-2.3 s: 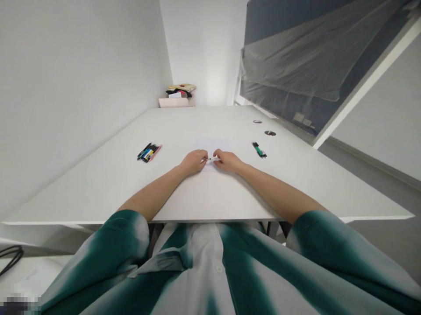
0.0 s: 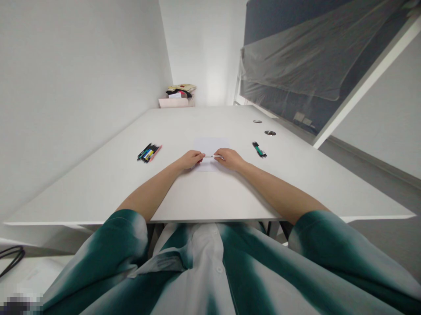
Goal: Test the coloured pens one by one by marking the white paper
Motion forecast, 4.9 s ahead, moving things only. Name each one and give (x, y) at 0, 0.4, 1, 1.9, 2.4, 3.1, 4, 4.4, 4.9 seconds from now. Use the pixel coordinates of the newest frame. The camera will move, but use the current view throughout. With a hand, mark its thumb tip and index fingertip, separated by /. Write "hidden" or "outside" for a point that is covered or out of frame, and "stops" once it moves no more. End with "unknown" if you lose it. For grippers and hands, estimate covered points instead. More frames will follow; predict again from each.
left hand: (207, 155)/(200, 163) (206, 158)/(204, 160) (205, 160)/(203, 161) (205, 160)/(205, 161) (205, 157)/(205, 159) (207, 159)/(206, 160) (206, 158)/(206, 159) (205, 159)/(206, 154) (207, 157)/(206, 157)

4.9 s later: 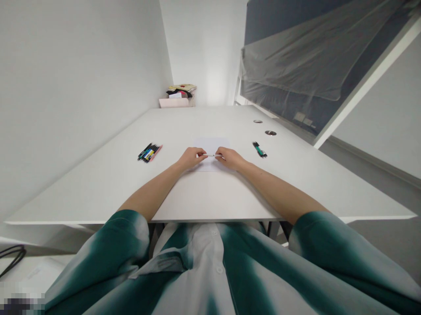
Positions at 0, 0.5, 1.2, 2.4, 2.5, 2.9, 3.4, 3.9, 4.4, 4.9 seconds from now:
left hand: (207, 157)/(206, 157) (206, 158)/(206, 156) (207, 159)/(207, 157) (204, 160)/(207, 157) (203, 160)/(207, 158) (198, 156)/(200, 155) (199, 158)/(202, 156) (202, 158)/(206, 155) stops

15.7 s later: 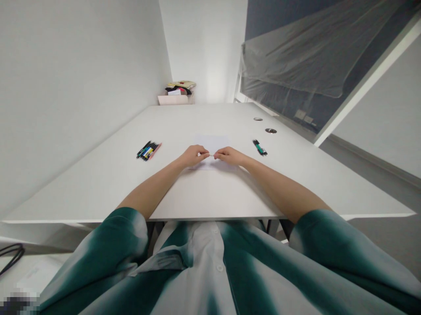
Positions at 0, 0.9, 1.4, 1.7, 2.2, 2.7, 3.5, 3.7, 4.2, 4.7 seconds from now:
white pen with dark refill: (212, 156) (216, 145) (218, 145) (217, 146) (217, 148) (218, 148) (217, 149) (217, 149) (217, 149) (214, 155)
right hand: (213, 156)/(214, 161) (228, 136)/(216, 142) (229, 132)/(216, 141) (225, 138)/(222, 142) (223, 138)/(224, 144) (223, 135)/(227, 145) (222, 142)/(226, 144) (222, 142)/(225, 144) (224, 144)/(224, 143) (217, 157)/(218, 159)

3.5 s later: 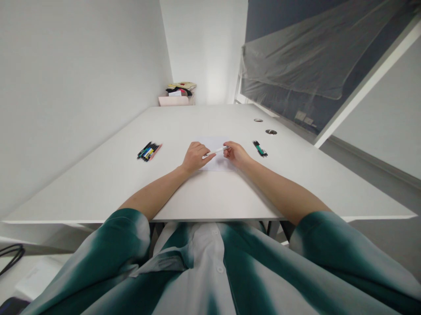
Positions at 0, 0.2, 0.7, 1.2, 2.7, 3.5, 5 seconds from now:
left hand: (215, 155)/(208, 157) (215, 155)/(208, 157) (214, 155)/(209, 155) (210, 158)/(208, 159) (210, 159)/(209, 157) (208, 156)/(207, 161) (205, 156)/(202, 156)
right hand: (223, 143)/(226, 145) (223, 144)/(226, 145) (224, 145)/(225, 144) (217, 158)/(219, 160) (215, 161)/(213, 157) (215, 159)/(213, 156) (222, 156)/(221, 157)

